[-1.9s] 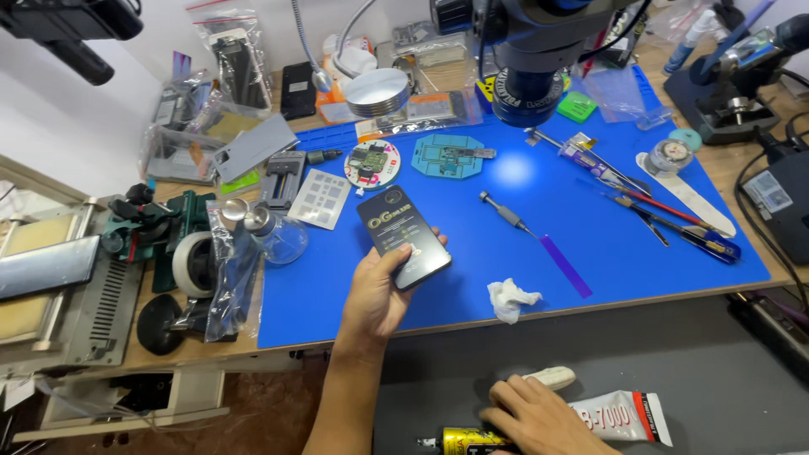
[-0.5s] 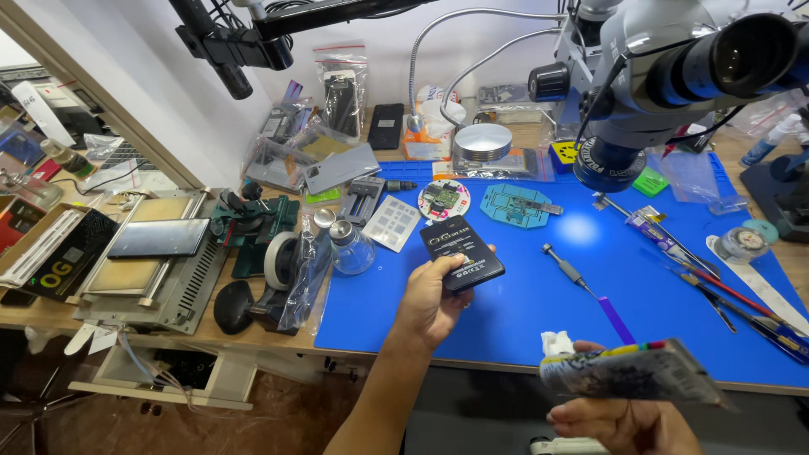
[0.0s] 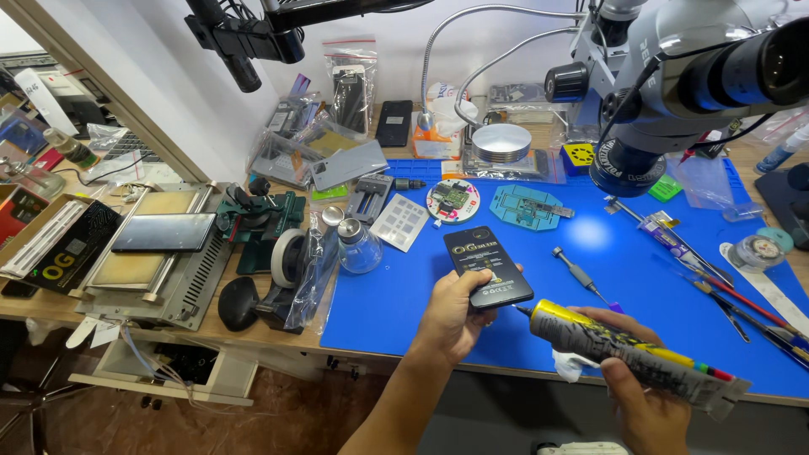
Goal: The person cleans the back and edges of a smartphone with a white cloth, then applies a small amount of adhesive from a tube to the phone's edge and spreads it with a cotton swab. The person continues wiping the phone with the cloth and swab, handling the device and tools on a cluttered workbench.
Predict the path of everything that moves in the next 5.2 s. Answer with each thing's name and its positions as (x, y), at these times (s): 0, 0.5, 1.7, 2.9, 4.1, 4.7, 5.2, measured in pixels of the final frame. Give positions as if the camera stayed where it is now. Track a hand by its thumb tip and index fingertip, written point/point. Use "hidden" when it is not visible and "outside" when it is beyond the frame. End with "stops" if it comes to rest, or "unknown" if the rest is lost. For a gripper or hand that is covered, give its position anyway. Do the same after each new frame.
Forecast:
yellow and black T-7000 glue tube: (628, 356) (607, 347) (598, 337) (609, 336) (622, 334) (629, 334) (638, 331)
right hand: (608, 357)/(594, 317) (583, 342)/(576, 316) (575, 331)/(564, 311) (584, 328)/(576, 311) (597, 323)/(590, 309) (607, 323)/(603, 309) (616, 322)/(623, 313)

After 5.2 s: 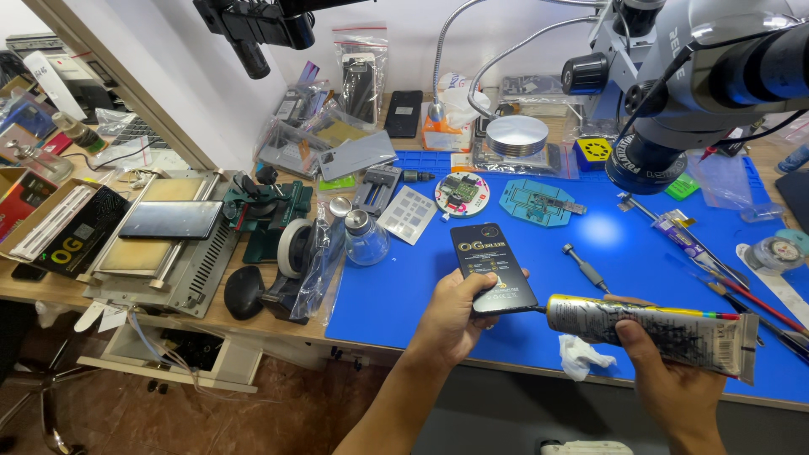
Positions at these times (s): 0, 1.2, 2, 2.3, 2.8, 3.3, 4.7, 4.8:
black smartphone with printed screen protector: (492, 269) (484, 263) (495, 265) (495, 267) (495, 267) (494, 266) (466, 253) (469, 255)
yellow and black T-7000 glue tube: (650, 332) (579, 358) (572, 360) (571, 359) (569, 359) (570, 360) (469, 444) (467, 441)
left hand: (497, 278)/(503, 261) (482, 271)/(492, 245) (492, 278)/(503, 245) (492, 278)/(503, 246) (491, 279)/(502, 244) (491, 280)/(500, 245) (475, 267)/(477, 237) (480, 268)/(481, 238)
right hand: (627, 322)/(635, 313) (590, 367)/(570, 351) (580, 365)/(559, 348) (578, 365)/(555, 350) (577, 366)/(556, 348) (576, 365)/(556, 349) outside/(505, 451) (495, 454)/(502, 451)

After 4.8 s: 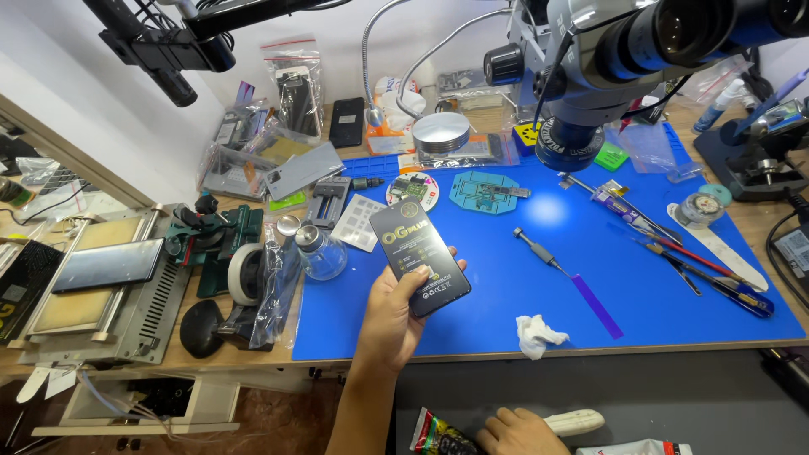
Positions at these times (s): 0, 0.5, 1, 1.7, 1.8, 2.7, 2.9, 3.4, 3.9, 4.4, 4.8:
black smartphone with printed screen protector: (418, 257) (426, 259) (422, 265) (430, 271) (430, 271) (422, 250) (421, 252) (419, 281) stops
yellow and black T-7000 glue tube: (451, 439) (432, 426) stops
crumpled white cloth: (538, 336) (527, 329) (507, 328) stops
white cotton swab: hidden hidden hidden hidden hidden (311, 199) (310, 201) (321, 200) (306, 217) (316, 228) (312, 216)
left hand: (429, 269)/(429, 238) (436, 272)/(437, 246) (431, 276)/(431, 253) (437, 283)/(436, 257) (437, 283)/(435, 257) (431, 268)/(429, 247) (429, 267)/(433, 251) (432, 281)/(427, 256) (434, 270)/(428, 251) stops
right hand: (482, 446)/(488, 442) (534, 361)/(519, 332) (513, 287)/(507, 270) (486, 130)/(488, 136) (487, 127)/(489, 135) (307, 248)/(318, 228) (309, 250)/(321, 230) (320, 219)/(309, 215) (317, 228)/(313, 230) (312, 232)/(337, 229) (319, 223)/(327, 224)

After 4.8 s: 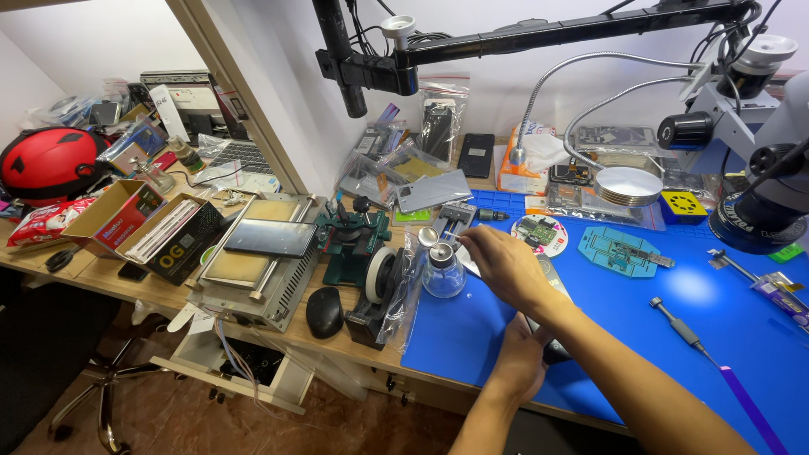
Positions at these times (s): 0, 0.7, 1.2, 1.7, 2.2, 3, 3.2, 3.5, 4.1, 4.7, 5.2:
black smartphone with printed screen protector: (542, 329) (541, 303) (552, 299) (553, 300) (555, 301) (554, 301) (553, 301) (549, 299) stops
white cotton swab: (455, 236) (571, 276) (614, 354) (623, 327) (635, 320) (632, 323) (631, 323) (629, 324) (618, 332) (604, 338) (596, 345)
left hand: (567, 316)/(561, 298) (551, 315)/(547, 293) (562, 306)/(559, 288) (563, 304)/(562, 287) (568, 306)/(566, 289) (567, 306)/(563, 289) (565, 306)/(561, 289) (563, 305)/(559, 287) (561, 305)/(556, 284) (561, 302)/(551, 280) (559, 302)/(548, 279)
right hand: (462, 244)/(466, 247) (572, 291)/(575, 283) (617, 363)/(621, 358) (624, 343)/(628, 332) (632, 324)/(637, 318) (626, 324)/(632, 320) (625, 324)/(631, 320) (622, 326)/(628, 321) (610, 333)/(616, 327) (597, 339)/(604, 334) (591, 346)/(595, 340)

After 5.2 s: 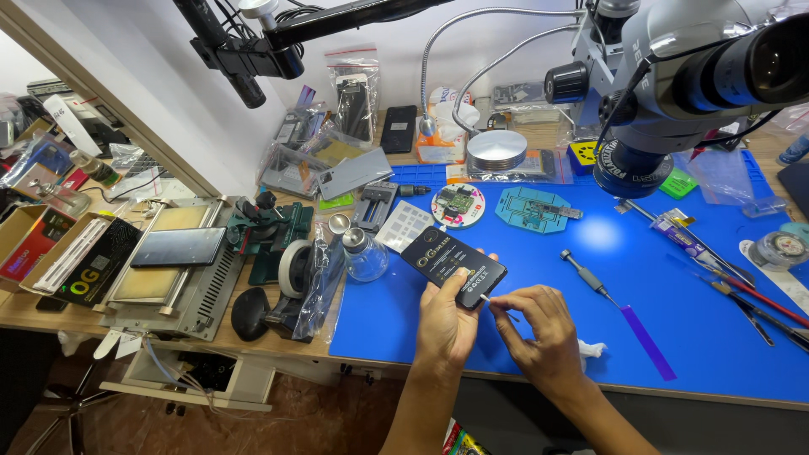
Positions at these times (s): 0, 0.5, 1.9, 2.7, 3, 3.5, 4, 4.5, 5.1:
black smartphone with printed screen protector: (454, 267) (451, 267) (452, 271) (445, 269) (444, 269) (442, 269) (437, 268) (433, 268) (458, 276)
white cotton swab: (498, 307) (492, 313) (552, 291) (525, 296) (521, 298) (508, 309) (494, 321) (479, 332) (541, 290)
left hand: (465, 271)/(458, 249) (463, 269)/(456, 246) (460, 276)/(457, 256) (463, 283)/(448, 249) (464, 284)/(447, 248) (462, 284)/(447, 250) (458, 282)/(445, 249) (452, 281)/(440, 249) (464, 283)/(466, 259)
right hand: (494, 309)/(496, 303) (487, 315)/(489, 309) (552, 297)/(545, 289) (532, 308)/(530, 293) (526, 307)/(524, 299) (512, 320)/(509, 311) (497, 332)/(494, 323) (484, 340)/(479, 330) (520, 328)/(529, 284)

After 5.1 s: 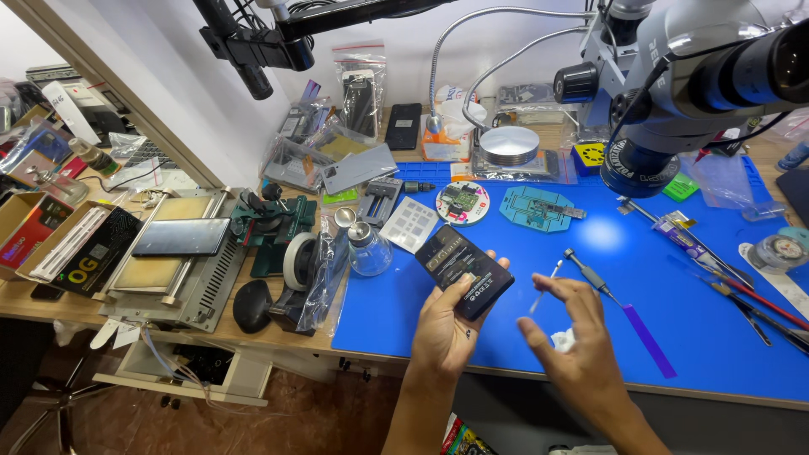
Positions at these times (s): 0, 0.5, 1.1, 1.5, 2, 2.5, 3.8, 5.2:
black smartphone with printed screen protector: (463, 272) (447, 267) (447, 275) (443, 277) (440, 283) (448, 283) (473, 296) (461, 285)
crumpled white cloth: (564, 340) (564, 340) (564, 340) (564, 340) (564, 340) (580, 351) (589, 353) (559, 354)
white cotton swab: (546, 286) (527, 317) (564, 395) (515, 423) (590, 349) hidden hidden (568, 391)
left hand: (469, 278)/(470, 255) (459, 273)/(449, 245) (460, 285)/(444, 252) (456, 291)/(440, 255) (454, 298)/(437, 259) (462, 297)/(448, 260) (486, 312)/(476, 275) (473, 298)/(462, 261)
right hand: (525, 323)/(533, 280) (530, 332)/(512, 319) (581, 400)/(555, 384) (521, 425)/(517, 424) (589, 356)/(585, 348) (581, 378)/(579, 362) (581, 368)/(571, 356) (565, 376)/(565, 361)

